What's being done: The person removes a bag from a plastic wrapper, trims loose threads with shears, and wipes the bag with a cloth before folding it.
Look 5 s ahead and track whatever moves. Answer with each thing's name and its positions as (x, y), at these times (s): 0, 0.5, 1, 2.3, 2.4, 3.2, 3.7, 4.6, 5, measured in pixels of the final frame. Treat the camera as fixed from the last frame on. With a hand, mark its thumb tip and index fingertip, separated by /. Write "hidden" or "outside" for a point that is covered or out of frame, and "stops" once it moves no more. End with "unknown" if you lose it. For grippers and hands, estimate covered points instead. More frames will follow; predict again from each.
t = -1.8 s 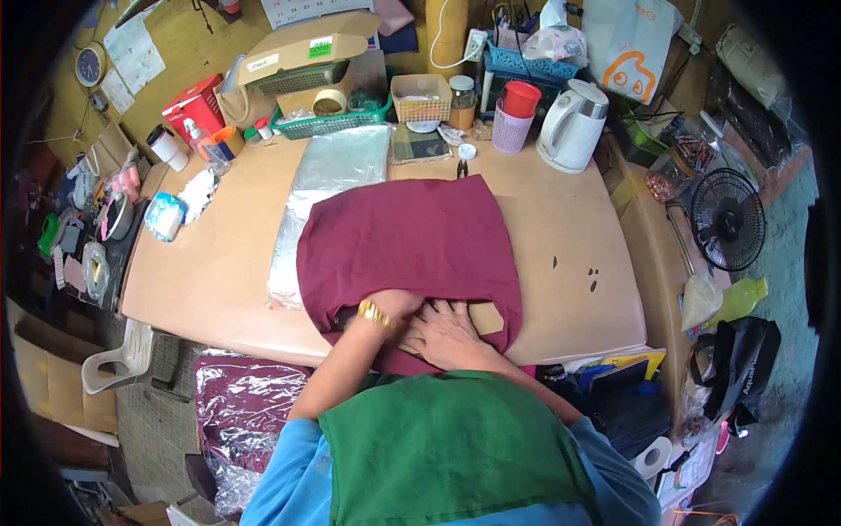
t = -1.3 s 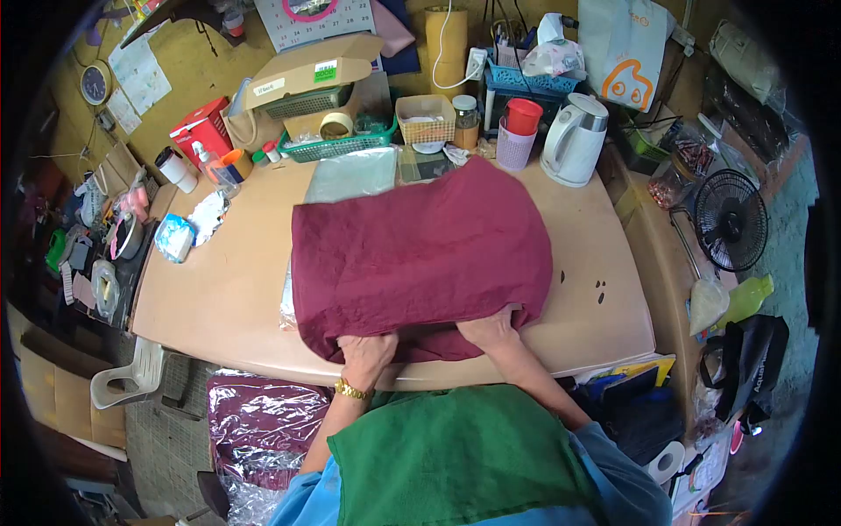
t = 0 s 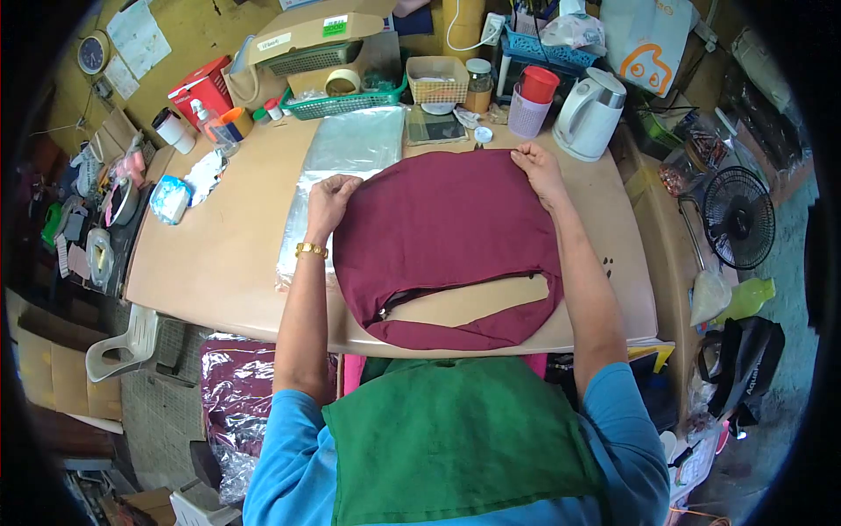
maroon fabric shoulder bag: (447, 230) (447, 234) (440, 226) (446, 207) (445, 207) (440, 207) (443, 213) (424, 211) (402, 209)
left hand: (357, 178)/(355, 177) (358, 186)/(352, 179) (337, 170)/(332, 166) (391, 288)/(380, 282) (388, 283)/(377, 279) (380, 283)/(372, 284) (400, 300)/(387, 299) (335, 279)/(326, 271) (487, 288)/(479, 269)
right hand: (510, 150)/(511, 153) (520, 152)/(519, 153) (535, 142)/(535, 141) (460, 260)/(458, 254) (436, 282)/(435, 276) (404, 293)/(406, 265) (411, 291)/(415, 289) (539, 237)/(546, 236) (503, 250)/(498, 248)

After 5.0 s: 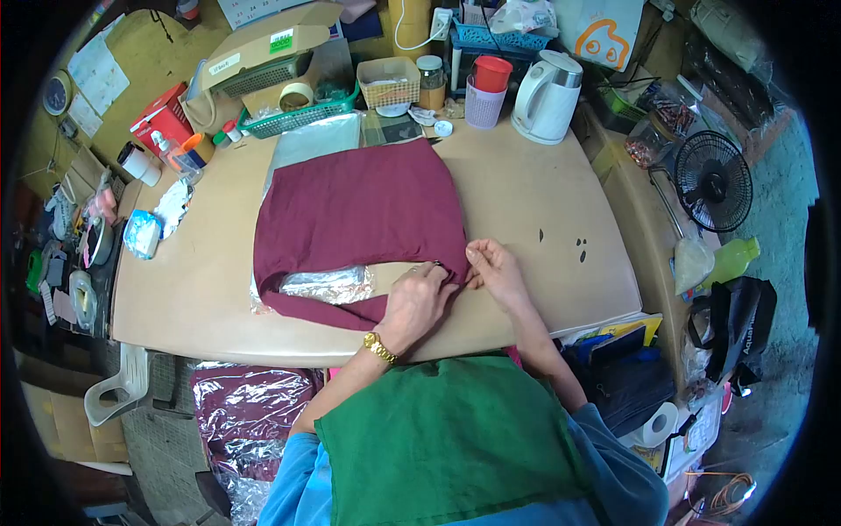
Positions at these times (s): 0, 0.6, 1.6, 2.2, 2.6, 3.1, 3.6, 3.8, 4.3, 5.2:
left hand: (456, 286)/(445, 268) (422, 295)/(408, 283) (419, 286)/(400, 276) (419, 282)/(402, 269) (411, 273)/(402, 275) (410, 269)/(403, 283) (400, 305)/(383, 299) (393, 320)/(379, 310) (410, 255)/(404, 259) (422, 236)/(416, 239)
right hand: (468, 245)/(464, 244) (448, 268)/(436, 257) (436, 275)/(424, 265) (432, 276)/(426, 262) (432, 278)/(419, 270) (464, 257)/(435, 256) (445, 252)/(430, 253) (452, 241)/(442, 240) (430, 288)/(419, 276) (440, 254)/(421, 248)

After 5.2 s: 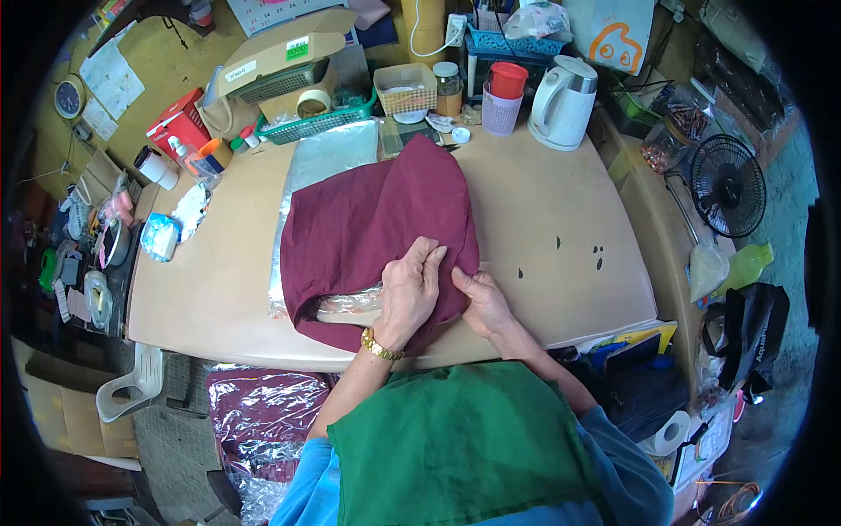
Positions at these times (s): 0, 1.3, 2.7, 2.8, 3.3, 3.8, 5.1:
maroon fabric shoulder bag: (377, 226) (387, 219) (390, 214) (390, 214) (395, 214) (395, 215) (397, 226)
left hand: (442, 245)/(436, 248) (435, 307)/(416, 299) (443, 277)/(425, 275) (440, 274)/(423, 274) (439, 278)/(417, 286) (436, 279)/(424, 278) (428, 305)/(432, 307)
right hand: (458, 263)/(440, 256) (473, 231)/(464, 225) (446, 283)/(437, 272) (443, 286)/(437, 273) (445, 284)/(439, 270) (446, 283)/(431, 282) (452, 293)/(436, 301)

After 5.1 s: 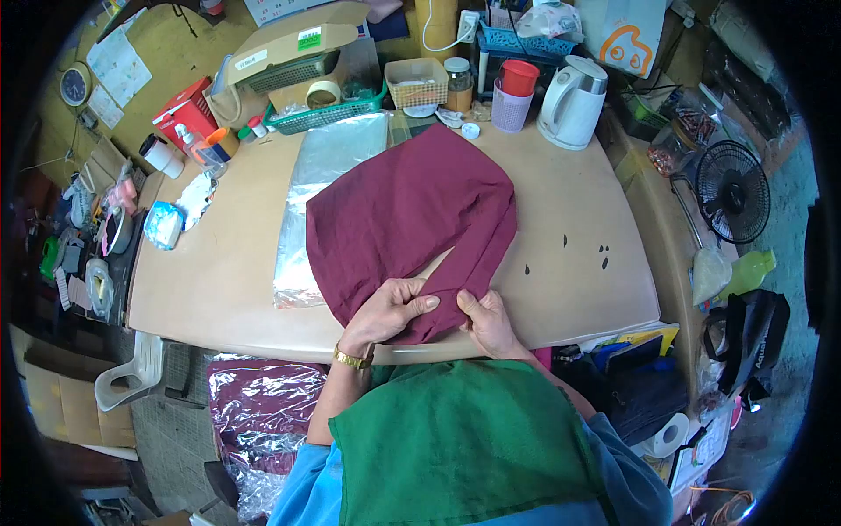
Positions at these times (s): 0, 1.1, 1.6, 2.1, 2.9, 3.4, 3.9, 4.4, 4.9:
maroon fabric shoulder bag: (407, 217) (417, 217) (421, 194) (430, 199) (433, 201) (441, 203) (445, 203) (444, 204) (435, 205)
left hand: (436, 297)/(440, 300) (380, 297)/(376, 288) (418, 288)/(422, 296) (416, 285)/(423, 288) (399, 284)/(413, 288) (402, 289)/(414, 277) (400, 290)/(417, 278) (390, 282)/(421, 268) (382, 285)/(395, 263)
right hand: (461, 286)/(444, 294) (498, 279)/(507, 271) (422, 257)/(434, 255) (395, 266)/(404, 253) (410, 218)/(425, 224) (394, 273)/(395, 261) (400, 268)/(405, 267) (388, 251)/(393, 239) (453, 289)/(456, 273)

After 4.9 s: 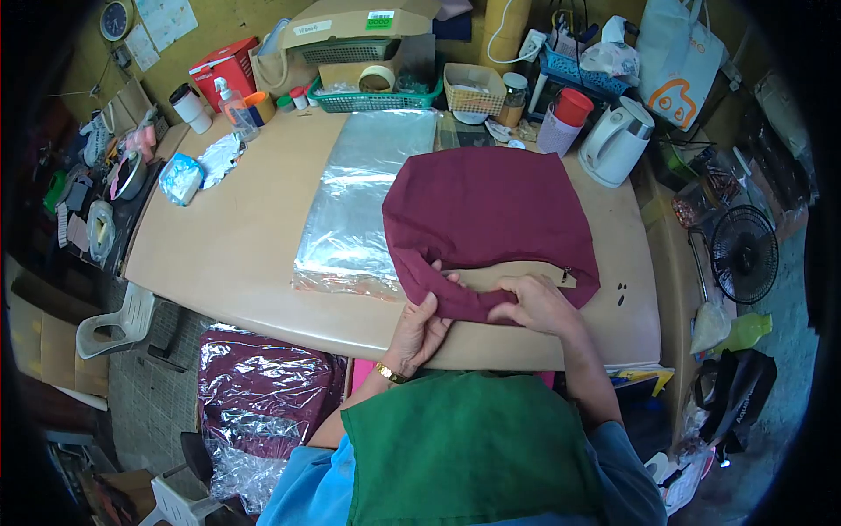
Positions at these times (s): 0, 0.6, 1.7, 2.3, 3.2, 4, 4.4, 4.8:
maroon fabric shoulder bag: (489, 217) (479, 219) (475, 259) (478, 266) (478, 248) (479, 247) (473, 245) (464, 236)
left hand: (422, 286)/(435, 266) (380, 276)/(396, 266) (381, 304)/(372, 301) (386, 188)/(386, 194) (396, 285)/(403, 278) (430, 327)/(422, 310) (462, 312)/(457, 270) (457, 306)/(453, 270)
right hand: (492, 302)/(497, 287) (528, 322)/(532, 295) (560, 324)/(547, 296) (570, 205)/(568, 212) (550, 301)/(540, 289) (554, 321)/(552, 311) (516, 163)/(512, 157) (502, 139)/(495, 133)

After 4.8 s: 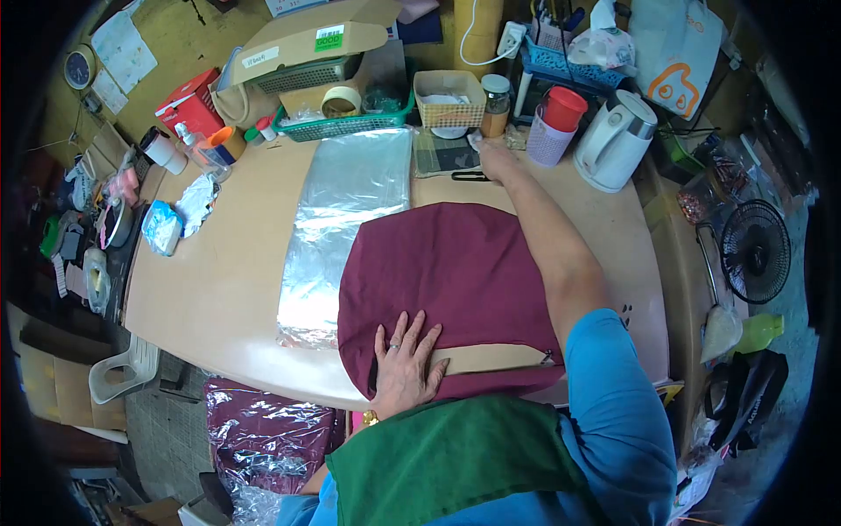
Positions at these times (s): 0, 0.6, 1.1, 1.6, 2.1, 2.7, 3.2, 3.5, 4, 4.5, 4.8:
maroon fabric shoulder bag: (447, 283) (460, 285) (455, 294) (451, 300) (451, 301) (451, 299) (453, 300) (454, 301) stops
small white wiping cloth: (476, 139) hidden hidden (496, 326) (446, 358) (441, 354) (461, 358) (450, 359) (469, 365) (474, 365) (467, 380)
left hand: (444, 359)/(437, 323) (444, 359)/(439, 325) (443, 355)/(441, 330) (438, 346)/(425, 331) (437, 344)/(425, 327) (438, 344)/(427, 329) (437, 346)/(426, 329) (438, 346)/(425, 329) (440, 345)/(427, 330) (429, 363)/(424, 348) (431, 348)/(422, 344)
right hand: (486, 152)/(479, 145) (514, 160)/(514, 155) (517, 159)/(519, 158) (499, 316)/(495, 303) (460, 357)/(456, 358) (461, 356)/(457, 357) (474, 358)/(466, 358) (467, 358)/(459, 358) (478, 358)/(474, 359) (488, 363)/(486, 364) (484, 370)/(480, 369)

